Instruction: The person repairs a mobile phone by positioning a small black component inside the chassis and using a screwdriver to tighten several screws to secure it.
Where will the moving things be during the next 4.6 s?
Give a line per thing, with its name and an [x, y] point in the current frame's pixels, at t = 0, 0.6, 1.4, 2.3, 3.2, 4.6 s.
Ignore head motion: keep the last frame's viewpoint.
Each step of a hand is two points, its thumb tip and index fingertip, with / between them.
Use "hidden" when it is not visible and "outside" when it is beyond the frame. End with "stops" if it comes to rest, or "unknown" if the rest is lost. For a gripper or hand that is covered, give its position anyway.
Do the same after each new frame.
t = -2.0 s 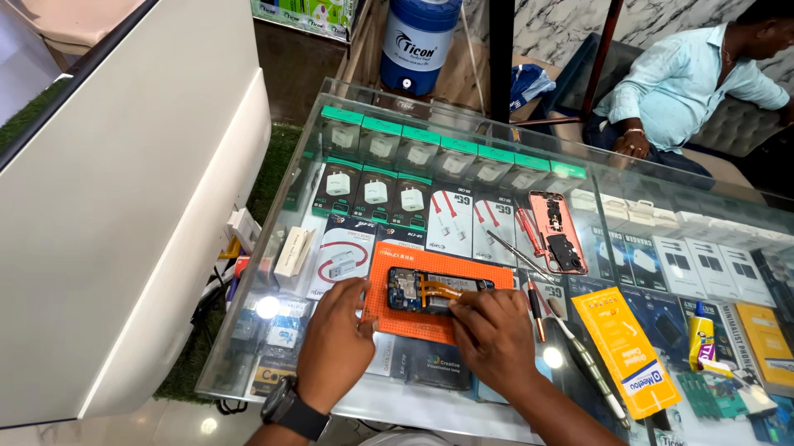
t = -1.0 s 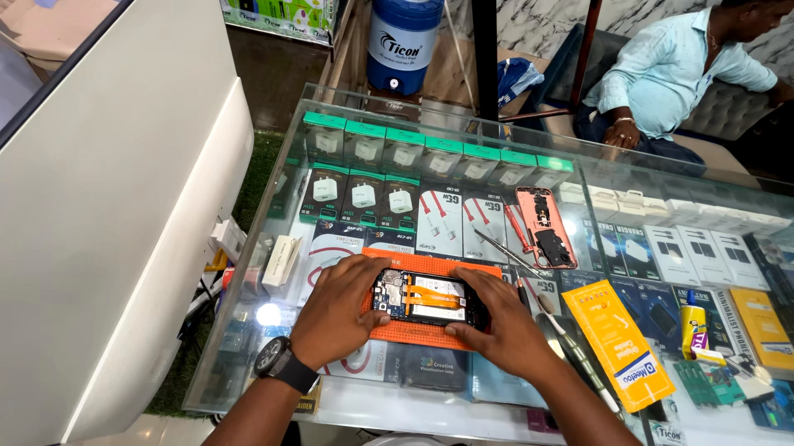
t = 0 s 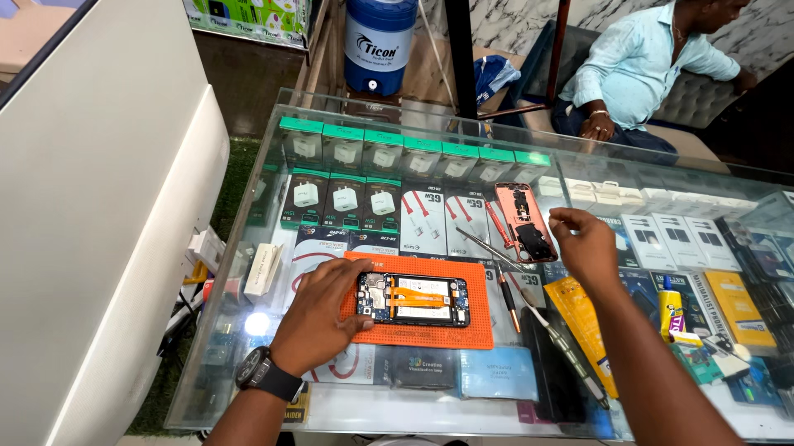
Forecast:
large black motherboard cover: [531, 239] [532, 238] [540, 239] [393, 353] [395, 269] [366, 292]
left hand: [370, 326]/[366, 262] [370, 327]/[368, 264] [371, 327]/[366, 264] [390, 328]/[395, 324] [353, 298]/[355, 286] [342, 301]/[349, 279]
right hand: [551, 221]/[552, 212] [523, 252]/[542, 226] [549, 239]/[553, 208] [425, 338]/[412, 336] [411, 301]/[422, 255] [385, 322]/[381, 294]

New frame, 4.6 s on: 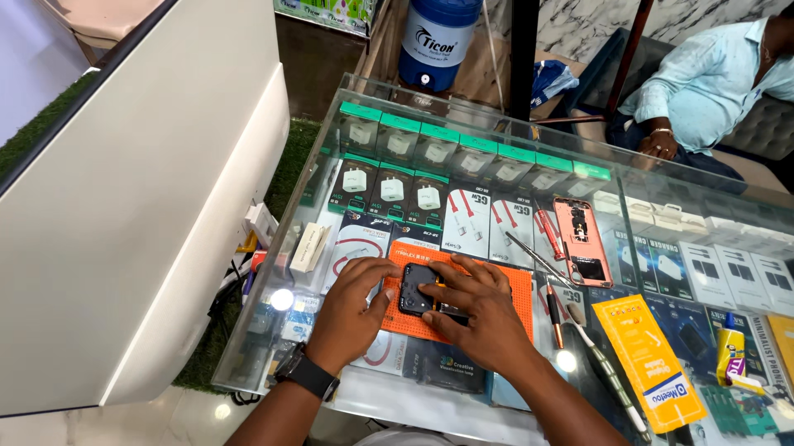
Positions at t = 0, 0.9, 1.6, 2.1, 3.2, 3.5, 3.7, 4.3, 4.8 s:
left hand: [388, 294]/[396, 273] [390, 302]/[409, 289] [393, 303]/[410, 289] [408, 309]/[406, 292] [411, 309]/[416, 289] [413, 309]/[417, 282] [412, 307]/[423, 269] [410, 308]/[423, 260] [400, 301]/[419, 263]
right hand: [427, 321]/[424, 292] [426, 320]/[424, 293] [426, 322]/[424, 290] [418, 342]/[421, 288] [441, 322]/[432, 292] [427, 311]/[429, 301] [422, 312]/[433, 300] [413, 313]/[427, 265] [429, 307]/[428, 268]

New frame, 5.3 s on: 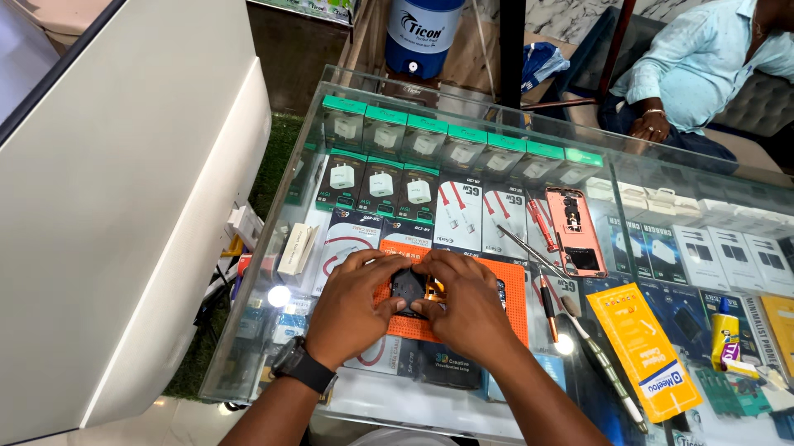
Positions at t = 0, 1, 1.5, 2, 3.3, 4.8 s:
narrow black speaker cover: [572, 212] [572, 212] [577, 212] [578, 208] [474, 315] [527, 308]
left hand: [399, 307]/[405, 260] [397, 306]/[403, 254] [373, 268]/[382, 269] [375, 272]/[379, 265] [464, 316]/[460, 290] [476, 289]/[483, 271]
right hand: [414, 309]/[418, 268] [580, 261]/[580, 249] [571, 219]/[583, 227] [573, 205]/[586, 211] [488, 326]/[479, 306] [507, 343]/[524, 279]

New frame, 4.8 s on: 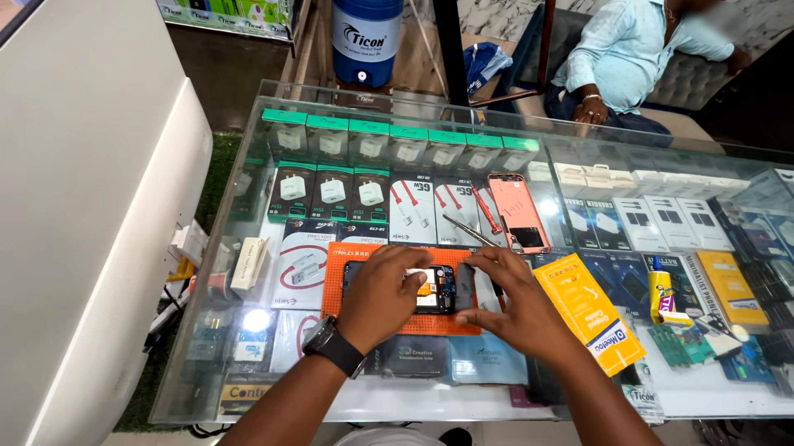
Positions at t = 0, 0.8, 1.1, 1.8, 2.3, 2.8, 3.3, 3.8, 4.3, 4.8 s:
narrow black speaker cover: [464, 286] [447, 290] [447, 290] [446, 291] [447, 291] [446, 292] [451, 296] stops
left hand: [422, 276]/[428, 259] [424, 307]/[438, 296] [428, 308]/[440, 296] [431, 309]/[437, 293] [434, 302]/[441, 285] [434, 308]/[440, 291] [442, 314]/[443, 281] [452, 315]/[451, 278] [446, 321]/[443, 291] [437, 322]/[439, 298]
right hand: [458, 324]/[469, 262] [444, 327]/[447, 268] [444, 326]/[448, 267] [445, 326]/[444, 267] [448, 310]/[448, 269] [445, 313]/[447, 263] [461, 303]/[460, 267] [454, 319]/[452, 267] [451, 322]/[457, 270] [455, 318]/[450, 277]

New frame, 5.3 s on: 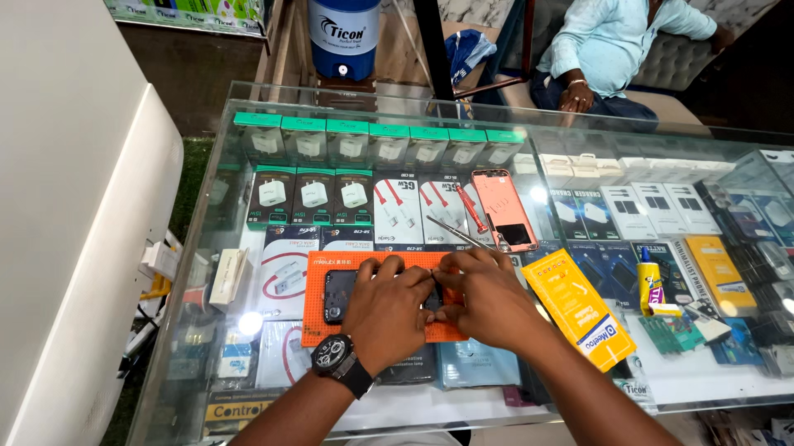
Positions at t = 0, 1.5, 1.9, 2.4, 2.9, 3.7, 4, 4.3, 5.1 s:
left hand: [425, 317]/[426, 291] [428, 344]/[430, 297] [429, 348]/[429, 301] [420, 329]/[427, 305] [425, 310]/[426, 276] [434, 319]/[427, 304] [430, 319]/[426, 302] [423, 309]/[425, 275] [428, 319]/[425, 279]
right hand: [437, 319]/[436, 279] [455, 299]/[433, 272] [444, 278]/[428, 264] [457, 285]/[428, 264] [438, 319]/[439, 272] [444, 317]/[436, 278] [443, 321]/[437, 276] [440, 317]/[438, 266] [526, 276]/[520, 266]

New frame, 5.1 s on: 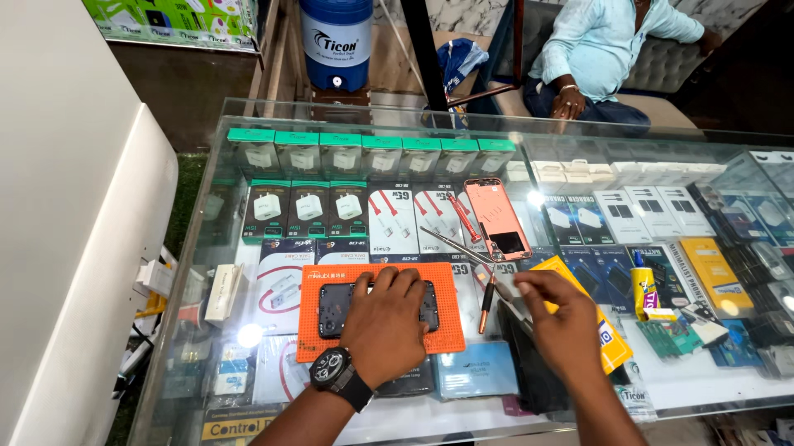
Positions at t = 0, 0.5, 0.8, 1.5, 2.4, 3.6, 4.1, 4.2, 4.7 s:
red screwdriver: [464, 218] [463, 211] [468, 216] [417, 409] [375, 388] [372, 389] [377, 391] [378, 386] [422, 377]
pink phone back cover: [498, 218] [498, 218] [498, 218] [498, 218] [471, 199] [371, 232] stops
metal tweezers: [455, 245] [455, 245] [455, 245] [455, 245] [455, 245] hidden [498, 215] stops
left hand: [425, 332]/[421, 291] [424, 329]/[421, 284] [393, 315]/[389, 267] [361, 415]/[361, 417] [320, 394]/[320, 402] [324, 394]/[320, 404] [327, 394]/[323, 402] [325, 391]/[324, 400] [369, 393]/[372, 386]
right hand: [522, 285]/[516, 275] [464, 233]/[467, 217] [479, 221]/[478, 213] [442, 406]/[437, 403] [473, 229]/[508, 179] [409, 249]/[407, 194] [504, 217]/[505, 186] [507, 232]/[512, 206] [446, 367]/[443, 366]

